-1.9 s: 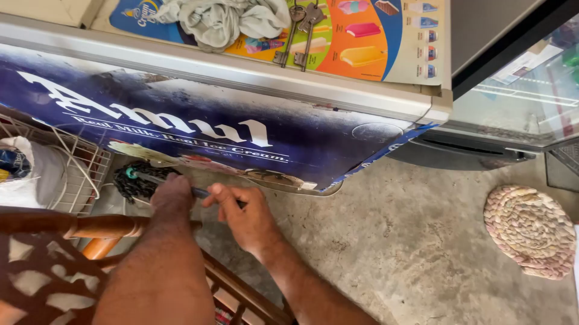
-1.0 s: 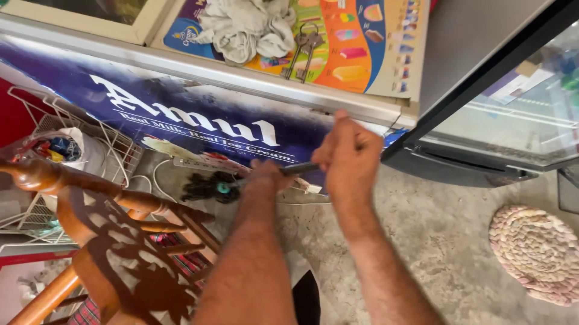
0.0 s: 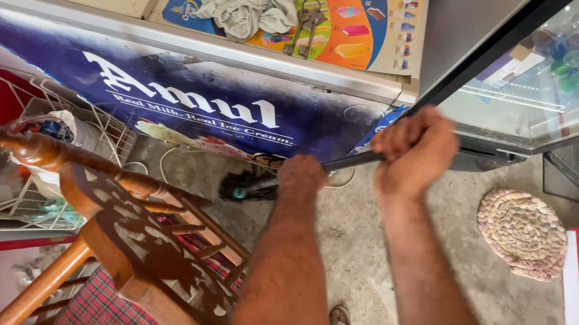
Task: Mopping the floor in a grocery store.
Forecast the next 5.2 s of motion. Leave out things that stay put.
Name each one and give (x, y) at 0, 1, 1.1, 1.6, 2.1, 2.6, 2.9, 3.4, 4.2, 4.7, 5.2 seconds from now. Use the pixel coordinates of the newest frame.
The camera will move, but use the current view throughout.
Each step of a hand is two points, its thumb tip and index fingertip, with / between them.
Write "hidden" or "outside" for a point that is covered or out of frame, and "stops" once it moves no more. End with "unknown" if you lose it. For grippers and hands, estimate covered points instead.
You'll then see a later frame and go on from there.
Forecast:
black string mop with grey handle: (289, 177) (322, 212) (313, 221) (415, 257) (429, 314) outside outside outside outside outside outside
left hand: (317, 173)/(312, 170) (355, 200)/(341, 196) (341, 211)/(326, 208) (442, 231)/(415, 220) (444, 271)/(439, 263) outside/(440, 324) outside outside outside outside outside
right hand: (435, 115)/(413, 141) (491, 136)/(480, 163) (468, 157)/(459, 188) outside outside outside outside outside unknown

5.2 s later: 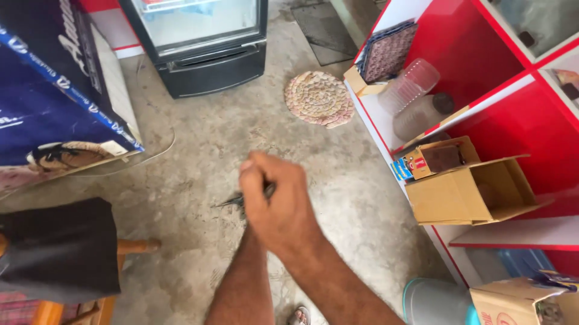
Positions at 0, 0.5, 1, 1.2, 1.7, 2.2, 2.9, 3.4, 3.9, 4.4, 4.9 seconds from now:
black string mop with grey handle: (253, 197) (241, 208) (310, 181) (322, 187) (329, 192) (445, 174) (360, 191) (451, 162) (406, 178) (377, 178) (536, 275)
left hand: (253, 165)/(263, 176) (260, 201)/(260, 203) (316, 177)/(319, 179) (296, 183)/(307, 196) (336, 182)/(327, 189) (411, 169)/(417, 170) (359, 190)/(362, 194) (433, 159)/(435, 171) (414, 176)/(403, 181) (357, 187)/(357, 171) (469, 246)/(483, 269)
right hand: (250, 163)/(258, 185) (272, 146)/(268, 174) (282, 164)/(278, 179) (259, 184)/(275, 208) (404, 124)/(386, 145) (446, 174)/(450, 190) (480, 131)/(475, 161) (483, 136)/(481, 155) (543, 100)/(532, 131) (423, 163)/(417, 188) (525, 281)/(532, 301)

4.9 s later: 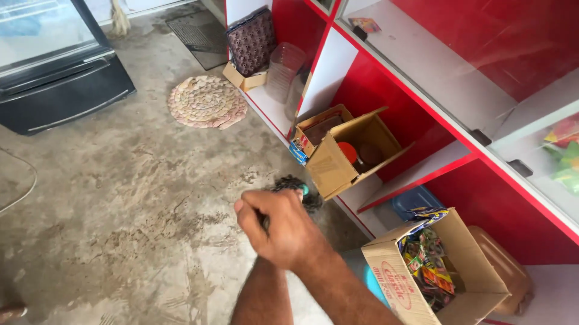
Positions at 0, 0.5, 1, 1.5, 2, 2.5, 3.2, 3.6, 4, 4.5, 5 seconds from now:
black string mop with grey handle: (288, 200) (222, 241) (229, 247) (300, 217) (210, 264) (307, 227) (248, 260) (275, 240) (304, 228) (211, 258) (177, 283)
left hand: (253, 193)/(267, 211) (248, 230)/(244, 228) (258, 222)/(260, 224) (319, 215)/(316, 213) (239, 242)/(239, 241) (339, 214)/(335, 209) (278, 244)/(267, 247) (302, 218)/(304, 221) (331, 216)/(329, 220) (244, 238)/(236, 242) (224, 234)/(221, 224)
right hand: (239, 205)/(258, 222) (291, 165)/(291, 195) (300, 163)/(304, 200) (302, 187)/(306, 215) (255, 178)/(264, 210) (316, 210)/(317, 224) (327, 171)/(329, 201) (345, 162)/(352, 196) (364, 185)/(371, 219) (222, 189)/(232, 224) (120, 231)/(156, 252)

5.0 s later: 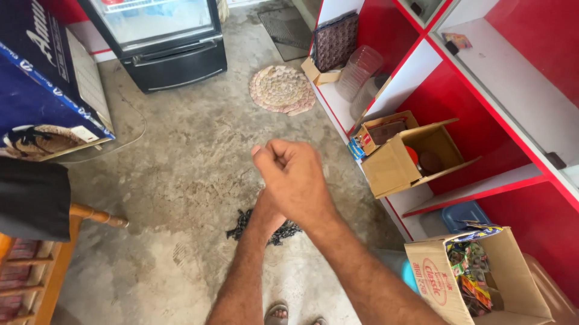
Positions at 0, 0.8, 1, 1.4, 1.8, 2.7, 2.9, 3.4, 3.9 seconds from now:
black string mop with grey handle: (268, 212) (261, 220) (261, 231) (253, 242) (259, 247) (256, 247) (251, 243) (209, 288) (117, 324)
left hand: (302, 189)/(297, 182) (301, 204)/(293, 186) (298, 202)/(291, 188) (282, 207)/(281, 198) (281, 213)/(281, 203) (303, 219)/(301, 207) (296, 212)/(295, 203) (224, 218)/(228, 215) (185, 273)/(172, 256)
right hand: (257, 149)/(275, 174) (239, 159)/(256, 177) (243, 187)/(257, 198) (237, 216)/(250, 224) (246, 223)/(259, 229) (246, 213)/(263, 229) (245, 209)/(261, 230) (132, 257)/(165, 275) outside

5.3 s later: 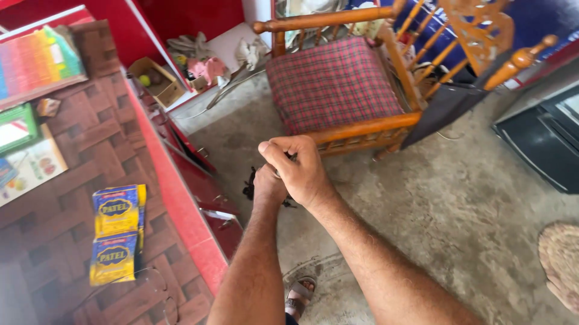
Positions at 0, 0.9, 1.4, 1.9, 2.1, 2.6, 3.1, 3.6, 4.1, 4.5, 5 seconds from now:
black string mop with grey handle: (272, 177) (220, 87) (210, 56) (179, 48) (179, 47) (165, 27) outside outside outside outside outside
left hand: (296, 169)/(286, 168) (233, 91)/(234, 98) (211, 61)/(221, 65) (185, 52)/(192, 50) (187, 44)/(188, 46) (181, 30)/(180, 37) outside/(180, 6) (193, 6)/(189, 17) (184, 3)/(186, 13) outside/(177, 4) outside/(178, 1)
right hand: (264, 146)/(283, 170) (205, 42)/(219, 59) outside/(192, 11) outside outside outside outside outside outside outside outside

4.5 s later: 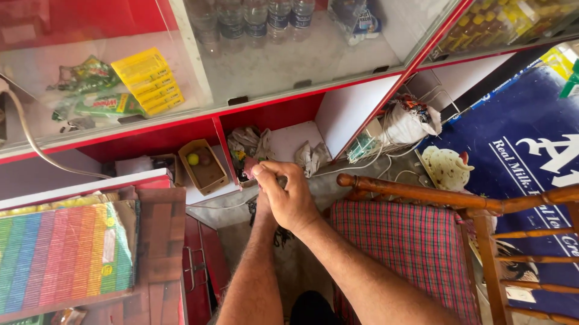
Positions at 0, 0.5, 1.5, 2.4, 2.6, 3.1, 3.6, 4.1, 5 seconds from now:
black string mop with grey handle: (270, 206) (274, 199) (290, 184) (392, 160) (403, 155) (344, 159) (356, 156) (378, 146) (374, 154)
left hand: (276, 178)/(279, 174) (281, 176)/(283, 174) (305, 176)/(300, 179) (406, 173)/(406, 168) (416, 168)/(419, 161) (354, 163)/(351, 166) (360, 157)/(359, 155) (379, 147)/(373, 145) (373, 151)/(371, 152)
right hand: (257, 170)/(263, 190) (264, 161)/(267, 182) (304, 143)/(308, 168) (418, 149)/(417, 165) (456, 137)/(445, 141) (437, 109)/(431, 128) (415, 106)/(411, 129) (407, 106)/(407, 127) (404, 115)/(399, 130)

